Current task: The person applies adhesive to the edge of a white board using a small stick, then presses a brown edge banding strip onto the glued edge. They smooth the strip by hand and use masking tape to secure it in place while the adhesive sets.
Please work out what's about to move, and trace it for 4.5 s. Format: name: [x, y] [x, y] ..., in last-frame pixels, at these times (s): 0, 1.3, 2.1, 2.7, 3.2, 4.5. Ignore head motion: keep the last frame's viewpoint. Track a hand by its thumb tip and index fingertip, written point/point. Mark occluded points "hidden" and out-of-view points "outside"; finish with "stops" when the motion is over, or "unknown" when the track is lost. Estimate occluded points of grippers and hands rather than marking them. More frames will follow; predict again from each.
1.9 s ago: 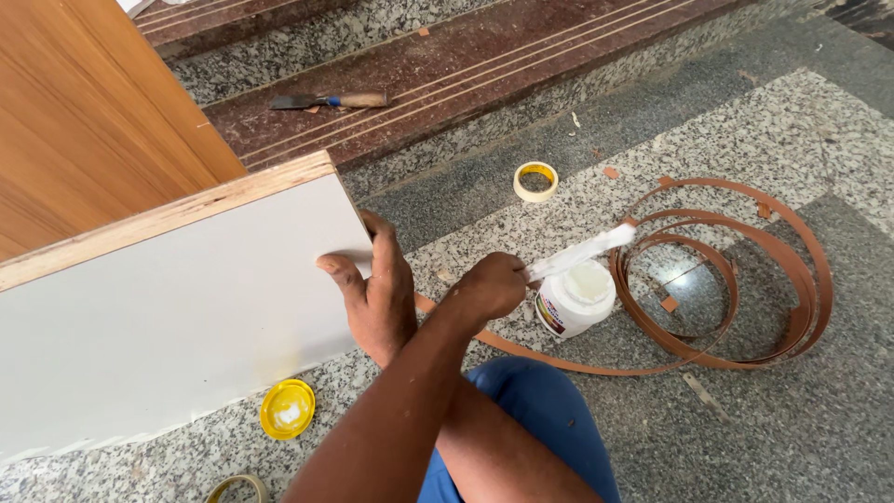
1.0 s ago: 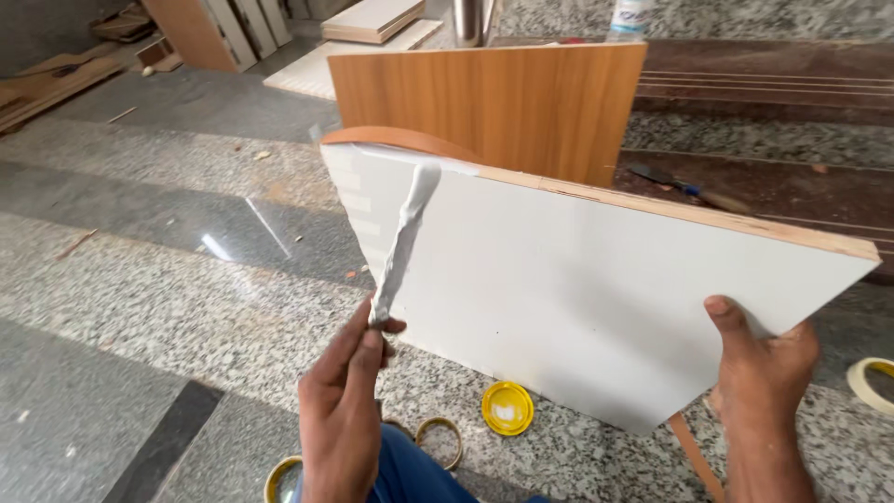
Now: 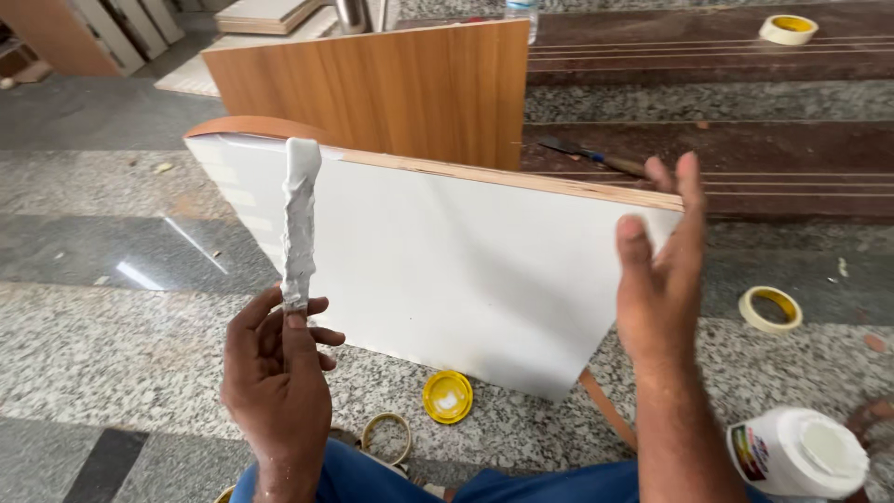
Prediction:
glue-coated spreader stick: [299, 235] [335, 236] [349, 188] [342, 172] [427, 232] [525, 204]
white laminated plywood board: [447, 265] [446, 282] [447, 275] [447, 271] [415, 258] [413, 268]
left hand: [290, 321]/[278, 292] [288, 324]/[291, 293] [331, 272]/[325, 250] [297, 236]/[297, 224] [369, 316]/[366, 284] [471, 303]/[466, 276]
right hand: [619, 251]/[684, 188] [593, 243]/[633, 203] [598, 251]/[625, 214] [599, 254]/[619, 223] [592, 259]/[615, 225] [581, 276]/[587, 258]

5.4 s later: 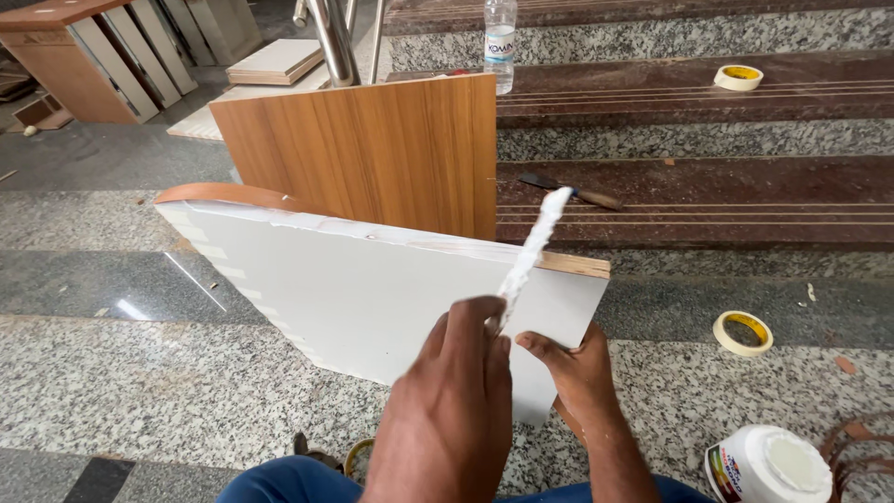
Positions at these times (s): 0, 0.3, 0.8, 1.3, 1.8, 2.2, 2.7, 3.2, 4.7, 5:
glue-coated spreader stick: [528, 261] [558, 312] [533, 279] [558, 306] [563, 353] [533, 310] [533, 256] [558, 289] [441, 260] [322, 144]
white laminated plywood board: [398, 300] [399, 306] [399, 300] [398, 300] [401, 301] [402, 300] [392, 279] [407, 298] [378, 273] [310, 258]
left hand: [494, 358]/[489, 337] [512, 407]/[504, 365] [509, 382]/[501, 347] [496, 410]/[493, 375] [523, 428]/[531, 408] [483, 409]/[481, 371] [486, 325]/[486, 290] [519, 373]/[514, 335] [388, 379]/[393, 332] [263, 278]/[253, 231]
right hand: [523, 338]/[530, 318] [521, 340]/[532, 316] [524, 338]/[529, 323] [532, 337]/[536, 324] [526, 332]/[529, 321] [526, 335]/[532, 319] [531, 335]/[537, 314] [533, 334]/[539, 317] [466, 312]/[484, 291] [356, 261]/[396, 239]

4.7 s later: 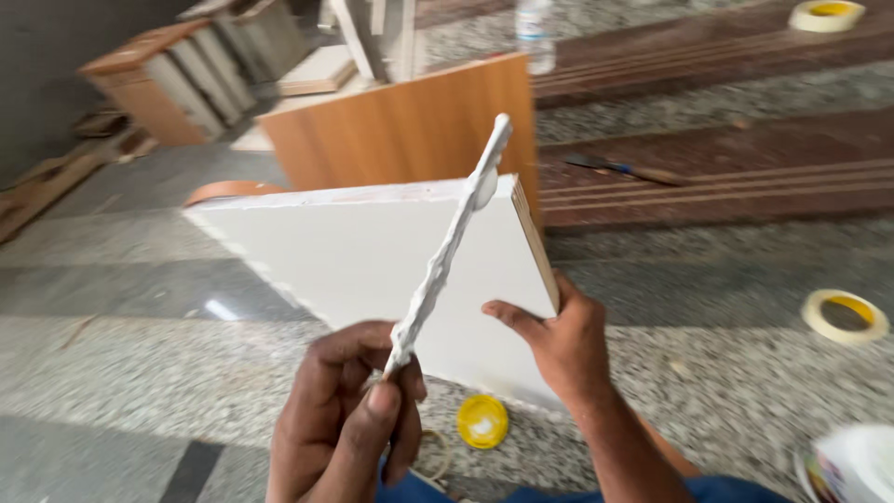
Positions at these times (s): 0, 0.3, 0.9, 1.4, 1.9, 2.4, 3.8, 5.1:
glue-coated spreader stick: [443, 260] [315, 150] [219, 213] [200, 229] [144, 208] outside [146, 225] [174, 272]
white laminated plywood board: [398, 272] [327, 262] [262, 250] [272, 254] [276, 256] [247, 271] [237, 281] [242, 281]
left hand: [390, 385]/[397, 336] [273, 286]/[254, 242] [170, 335]/[176, 281] [139, 315]/[154, 283] [92, 325]/[86, 282] outside [125, 341]/[122, 307] [95, 404]/[115, 349]
right hand: [489, 309]/[510, 286] [369, 263]/[412, 237] [289, 232]/[320, 182] [300, 245]/[336, 216] [302, 251]/[341, 217] [289, 272]/[327, 240] [274, 280]/[308, 247] [272, 278]/[310, 246]

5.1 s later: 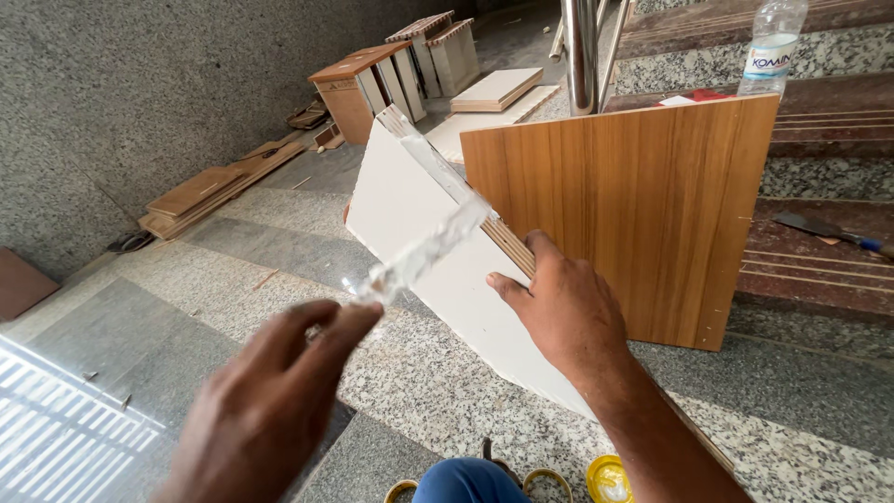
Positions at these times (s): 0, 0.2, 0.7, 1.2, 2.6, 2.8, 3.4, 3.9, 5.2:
glue-coated spreader stick: [423, 254] [362, 175] [358, 127] [406, 211] [414, 194] [465, 240] [455, 272] [489, 269] [364, 132]
white laminated plywood board: [458, 275] [452, 274] [453, 273] [455, 264] [460, 265] [460, 269] [455, 248] [458, 249] [457, 260]
left hand: [342, 353]/[369, 311] [291, 270]/[311, 237] [316, 224]/[320, 195] [361, 297]/[371, 262] [361, 271]/[368, 242] [399, 316]/[409, 284] [387, 341]/[403, 313] [413, 336]/[425, 309] [335, 211]/[339, 189]
right hand: [489, 279]/[524, 256] [488, 280]/[523, 258] [491, 275]/[525, 238] [501, 282]/[538, 257] [494, 279]/[527, 269] [496, 286]/[531, 257] [508, 289]/[539, 268] [509, 289]/[540, 278] [509, 294]/[542, 270]

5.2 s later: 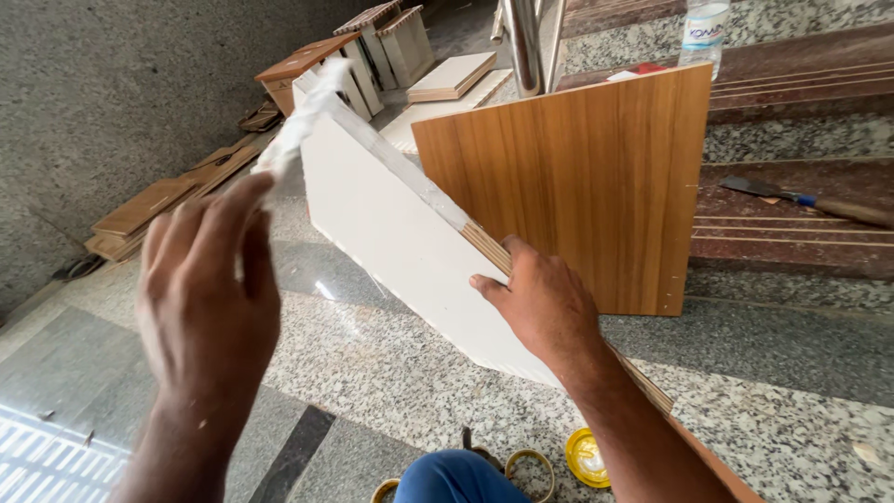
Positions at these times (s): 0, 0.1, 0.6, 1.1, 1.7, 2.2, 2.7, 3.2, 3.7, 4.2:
glue-coated spreader stick: [298, 126] [320, 160] [371, 200] [372, 199] [437, 244] [431, 327] [434, 359] [504, 311] [579, 328] [456, 287]
white laminated plywood board: [416, 251] [416, 251] [418, 250] [417, 250] [419, 246] [458, 243] [524, 287] [586, 356] [601, 345] [591, 343]
left hand: [275, 213]/[277, 189] [286, 239]/[291, 214] [341, 283]/[344, 258] [326, 278]/[340, 244] [380, 337]/[403, 302] [369, 416]/[380, 387] [369, 445]/[373, 421] [455, 419]/[451, 390] [546, 442]/[547, 402] [402, 386]/[410, 349]
right hand: [472, 280]/[504, 253] [473, 280]/[506, 253] [477, 279]/[511, 257] [476, 281]/[508, 259] [491, 295]/[523, 280] [531, 293]/[559, 255] [654, 396]/[667, 367] [713, 467]/[716, 438] [717, 458]/[723, 437] [720, 455]/[721, 439]

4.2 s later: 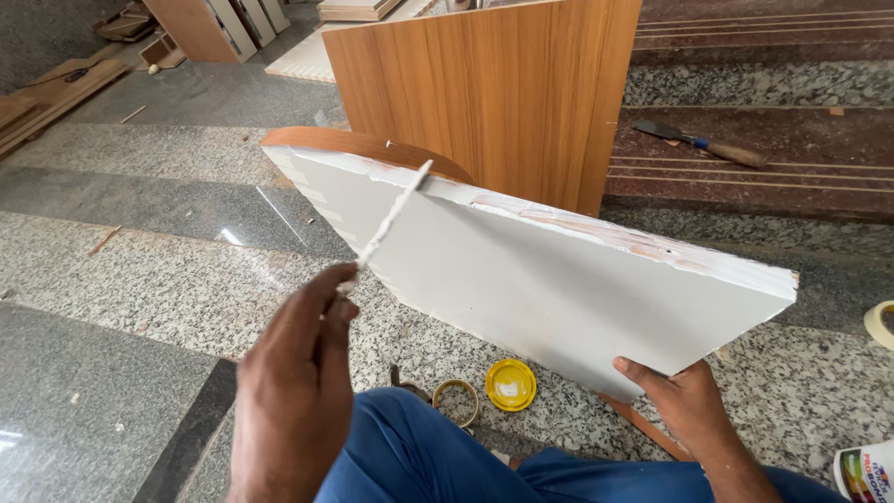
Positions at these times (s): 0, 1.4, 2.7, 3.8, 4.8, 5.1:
glue-coated spreader stick: [391, 219] [572, 219] [780, 340] [360, 195] [339, 185] [341, 202]
white laminated plywood board: [517, 277] [525, 272] [478, 263] [523, 269] stops
left hand: [337, 324]/[343, 286] [485, 316]/[524, 269] [642, 421]/[682, 377] [332, 299]/[331, 260] [301, 254]/[302, 225] [281, 258]/[292, 231]
right hand: [621, 364]/[621, 352] [615, 360]/[619, 341] [609, 372]/[607, 353] [622, 356]/[627, 339] [629, 352]/[644, 338] [629, 354]/[647, 339]

